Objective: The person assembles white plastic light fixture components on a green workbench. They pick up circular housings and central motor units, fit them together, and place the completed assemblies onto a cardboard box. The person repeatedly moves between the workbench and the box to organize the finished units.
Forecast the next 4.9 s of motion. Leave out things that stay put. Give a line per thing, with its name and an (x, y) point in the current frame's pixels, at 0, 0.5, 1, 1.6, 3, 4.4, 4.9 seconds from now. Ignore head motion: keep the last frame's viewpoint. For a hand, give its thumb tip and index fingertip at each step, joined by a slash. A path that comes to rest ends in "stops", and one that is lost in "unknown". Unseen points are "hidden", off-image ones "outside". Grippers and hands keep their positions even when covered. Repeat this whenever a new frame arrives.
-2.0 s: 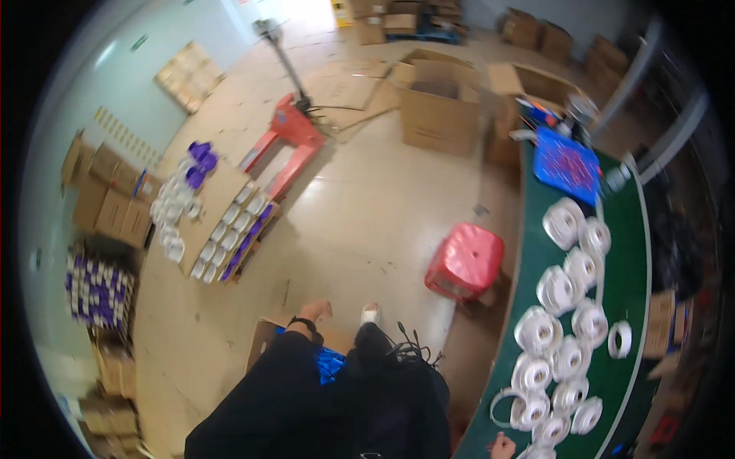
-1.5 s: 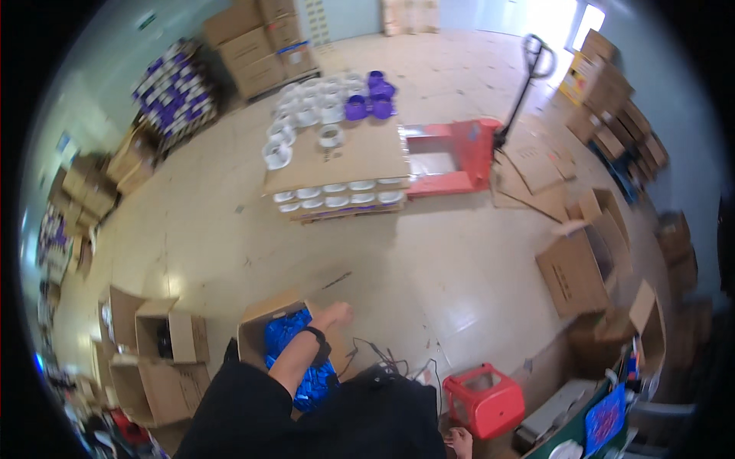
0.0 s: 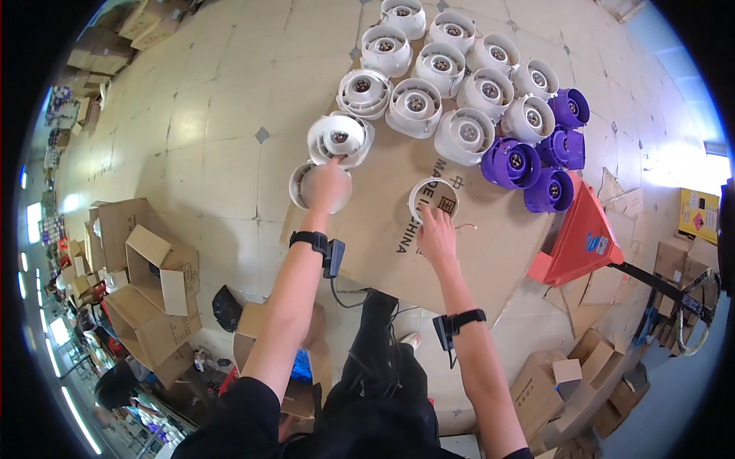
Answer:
white plastic ring housing with wire: (433, 201) (457, 264) (454, 413) (372, 448) outside outside outside
white plastic ring housing with wire: (316, 187) (313, 197) (318, 242) hidden outside outside outside
white motor base unit: (322, 189) (316, 201) (308, 229) hidden outside outside outside
white plastic ring housing with wire: (338, 138) (339, 152) (350, 197) hidden outside outside outside
white motor base unit: (343, 141) (348, 154) (338, 188) hidden outside outside outside
left hand: (346, 178)/(341, 156) (336, 182)/(327, 177) (338, 224)/(342, 204) (464, 334)/(475, 320) outside outside outside
right hand: (425, 228)/(423, 212) (435, 285)/(440, 285) (437, 399)/(436, 400) (371, 430)/(365, 428) outside outside outside

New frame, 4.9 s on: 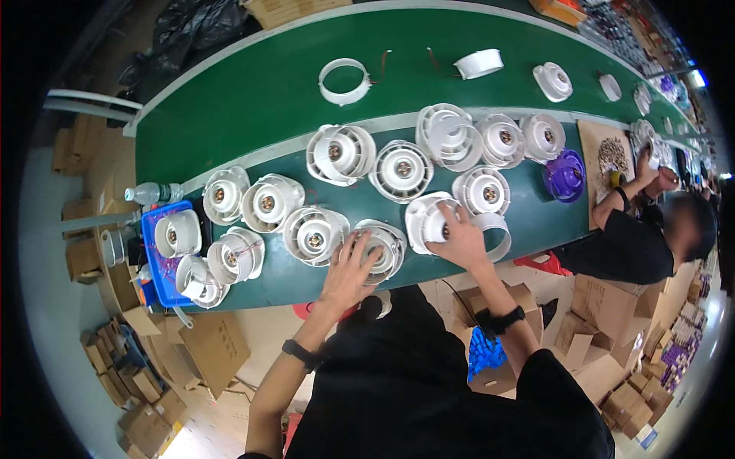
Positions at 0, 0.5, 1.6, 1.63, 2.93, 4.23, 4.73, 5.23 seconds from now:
white motor base unit: (434, 223) (341, 111) (341, 77) stops
white plastic ring housing with wire: (234, 257) (234, 257) (234, 257) (234, 257) (234, 257) (242, 241) (235, 240) (255, 243)
white motor base unit: (240, 255) (240, 255) (240, 255) (240, 255) (240, 255) (240, 255) (249, 258) (258, 285)
left hand: (372, 285)/(382, 249) (382, 281)/(392, 239) (294, 293)/(290, 280) (291, 296)/(288, 283) (276, 313)/(271, 316) (233, 286)/(219, 283) (244, 281)/(228, 257) (260, 308)/(239, 281)
right hand: (432, 245)/(442, 205) (360, 147)/(361, 80) (368, 97)/(364, 90) (376, 102)/(373, 99) (338, 287)/(351, 293) (260, 287)/(262, 272) (254, 282)/(247, 263) (265, 270)/(270, 259)

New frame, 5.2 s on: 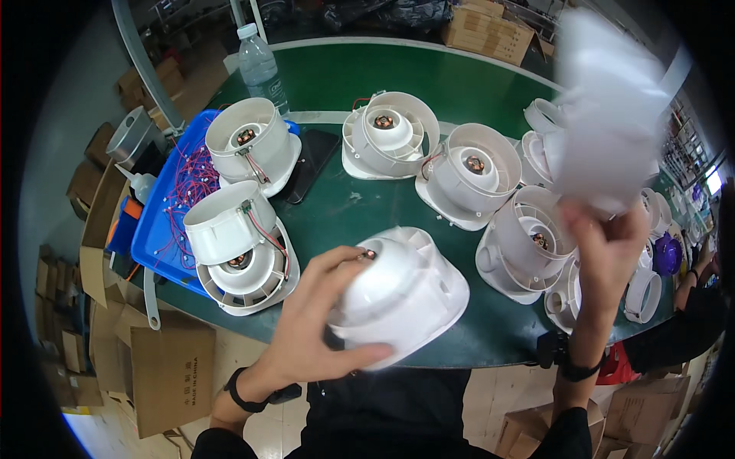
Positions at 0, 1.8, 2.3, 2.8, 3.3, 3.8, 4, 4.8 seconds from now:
white plastic ring housing with wire: (609, 115) hidden hidden (639, 335) (493, 80) outside outside (456, 8)
white motor base unit: (399, 296) (401, 245) stops
left hand: (388, 347)/(369, 265) (337, 265)/(333, 256) (304, 322)/(300, 315) (327, 360)/(333, 341) (274, 353)/(178, 183) (506, 126)/outside (495, 138)/outside (485, 73)/(435, 20)

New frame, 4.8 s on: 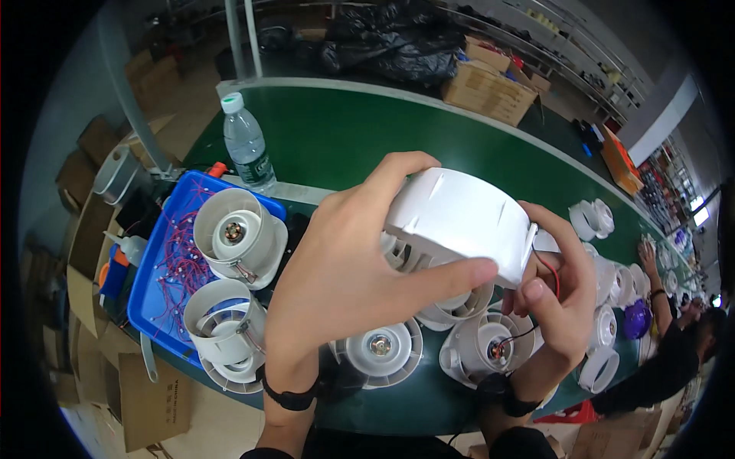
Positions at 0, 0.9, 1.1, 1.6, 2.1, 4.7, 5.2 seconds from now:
white plastic ring housing with wire: (462, 224) (484, 181) (481, 184) (364, 142) (460, 177) stops
left hand: (470, 275)/(436, 174) (456, 256)/(449, 224) (447, 260)/(438, 223) (360, 162)/(347, 152) (407, 318)/(413, 275) (329, 378)/(328, 360) (252, 346)/(253, 338)
right hand: (520, 271)/(521, 204) (574, 215)/(551, 177) (571, 219)/(526, 191) (543, 260)/(551, 204) (550, 279)/(545, 231) unknown

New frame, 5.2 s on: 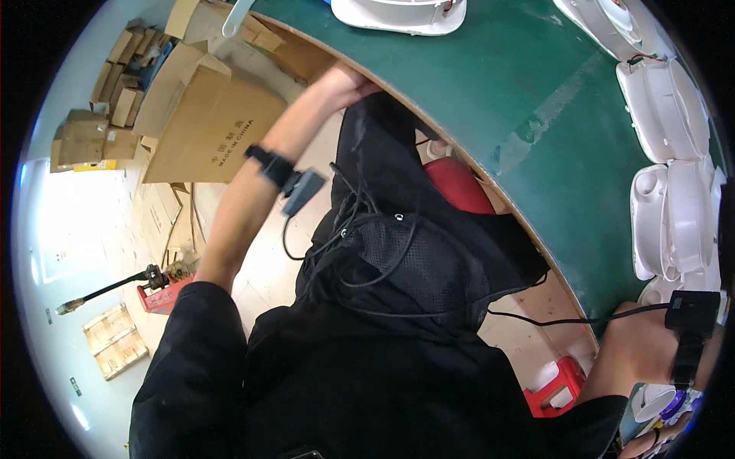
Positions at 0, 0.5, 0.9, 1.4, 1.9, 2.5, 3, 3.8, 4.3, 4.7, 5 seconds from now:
white motor base unit: (399, 13) (399, 13) outside (591, 56) stops
left hand: (383, 58)/(389, 56) (202, 130)/(208, 100) outside (558, 29)/outside (589, 38)/outside unknown

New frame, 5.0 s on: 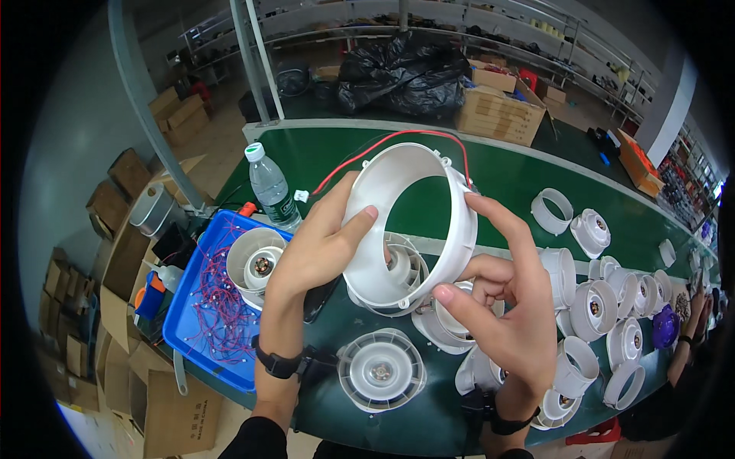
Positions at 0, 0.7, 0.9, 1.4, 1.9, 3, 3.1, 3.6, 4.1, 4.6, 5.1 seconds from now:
white plastic ring housing with wire: (409, 226) (365, 193) (356, 195) (449, 226) stops
white motor base unit: (380, 371) (380, 371) (380, 371) (385, 369) (394, 366) (494, 215) (505, 236) stops
white plastic ring housing with wire: (257, 263) (257, 263) (257, 263) (257, 263) (257, 263) (257, 263) (257, 263) (267, 265) (267, 298) (227, 294) (263, 360)
white motor base unit: (263, 272) (263, 272) (263, 272) (263, 272) (263, 272) (263, 272) (263, 272) (263, 272) (263, 272) (286, 322) (309, 335)
left hand: (374, 207)/(375, 178) (353, 205)/(349, 187) (360, 215)/(355, 189) (372, 412)/(413, 360) (376, 422)/(380, 317) (473, 217)/(488, 177) (480, 203)/(493, 170) (276, 298)/(259, 233) (287, 331)/(259, 277) (270, 335)/(195, 279) (286, 398)/(248, 328)
right hand: (440, 293)/(471, 206) (468, 283)/(471, 249) (468, 289)/(470, 255) (519, 329)/(511, 285) (644, 288)/(652, 249) (623, 286)/(618, 265) (621, 287)/(616, 263) (596, 295)/(589, 269) (548, 301)/(540, 273) (532, 303)/(523, 272) (524, 304)/(515, 269)

